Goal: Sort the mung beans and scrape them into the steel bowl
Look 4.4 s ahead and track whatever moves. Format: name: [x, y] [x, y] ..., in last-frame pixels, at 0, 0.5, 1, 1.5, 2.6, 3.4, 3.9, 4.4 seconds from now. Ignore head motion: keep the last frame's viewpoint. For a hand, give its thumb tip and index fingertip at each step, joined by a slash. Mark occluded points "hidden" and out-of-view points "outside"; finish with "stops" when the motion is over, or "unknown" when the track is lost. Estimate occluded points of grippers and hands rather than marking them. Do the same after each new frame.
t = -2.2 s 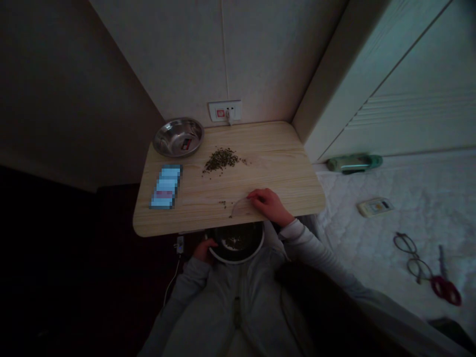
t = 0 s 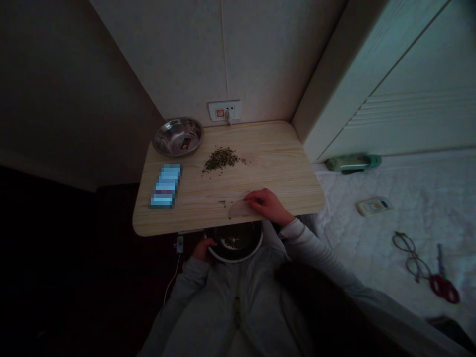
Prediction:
clear plastic semicircular scraper: [239, 208] [239, 209] [241, 214] [242, 191] [240, 209] [239, 204] [246, 191] [248, 178]
right hand: [249, 203]/[244, 202] [249, 204]/[244, 203] [249, 206]/[244, 206] [254, 189]/[248, 187] [250, 203]/[245, 203] [249, 202]/[246, 200] [258, 189]/[254, 186] [258, 178]/[255, 176]

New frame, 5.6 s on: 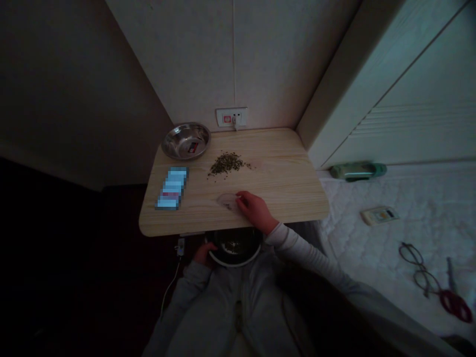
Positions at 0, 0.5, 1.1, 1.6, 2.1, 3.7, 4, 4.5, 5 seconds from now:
clear plastic semicircular scraper: [228, 200] [239, 191] [241, 193] [236, 198] [244, 197] [236, 209] [233, 210] [227, 221] [237, 199]
left hand: [218, 250]/[221, 238] [218, 249]/[218, 242] [217, 249]/[219, 239] [217, 249]/[219, 239] [217, 249]/[219, 240] [210, 248]/[212, 236] stops
right hand: [238, 201]/[235, 196] [250, 193]/[248, 188] [251, 193]/[248, 189] [248, 197]/[244, 193] [256, 198]/[252, 193] [247, 208]/[243, 204] [244, 209]/[240, 206] [237, 219]/[232, 215] [249, 198]/[244, 194]

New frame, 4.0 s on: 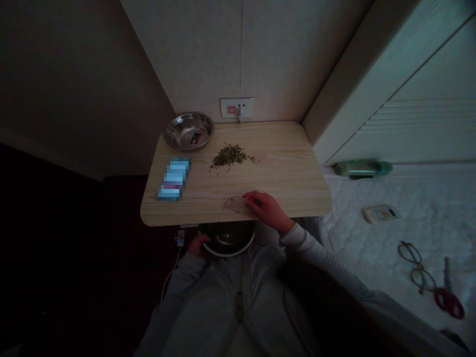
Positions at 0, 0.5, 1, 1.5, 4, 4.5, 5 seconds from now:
clear plastic semicircular scraper: [235, 203] [228, 213] [240, 192] [237, 199] [234, 197] [233, 204] [231, 208]
right hand: [246, 203]/[242, 199] [239, 212]/[234, 208] [251, 192]/[247, 187] [249, 197]/[245, 194] [245, 196]/[241, 193] [244, 202]/[239, 199] [242, 206]/[238, 202]

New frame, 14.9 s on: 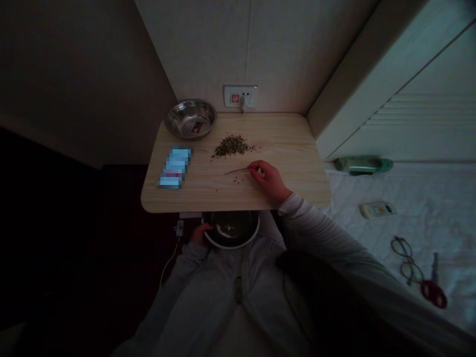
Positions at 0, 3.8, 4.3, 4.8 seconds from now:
clear plastic semicircular scraper: [237, 171] [245, 179] [242, 185] [239, 196]
right hand: [251, 170]/[248, 169] [257, 178]/[253, 175] [254, 183]/[251, 181] [251, 194]/[245, 192]

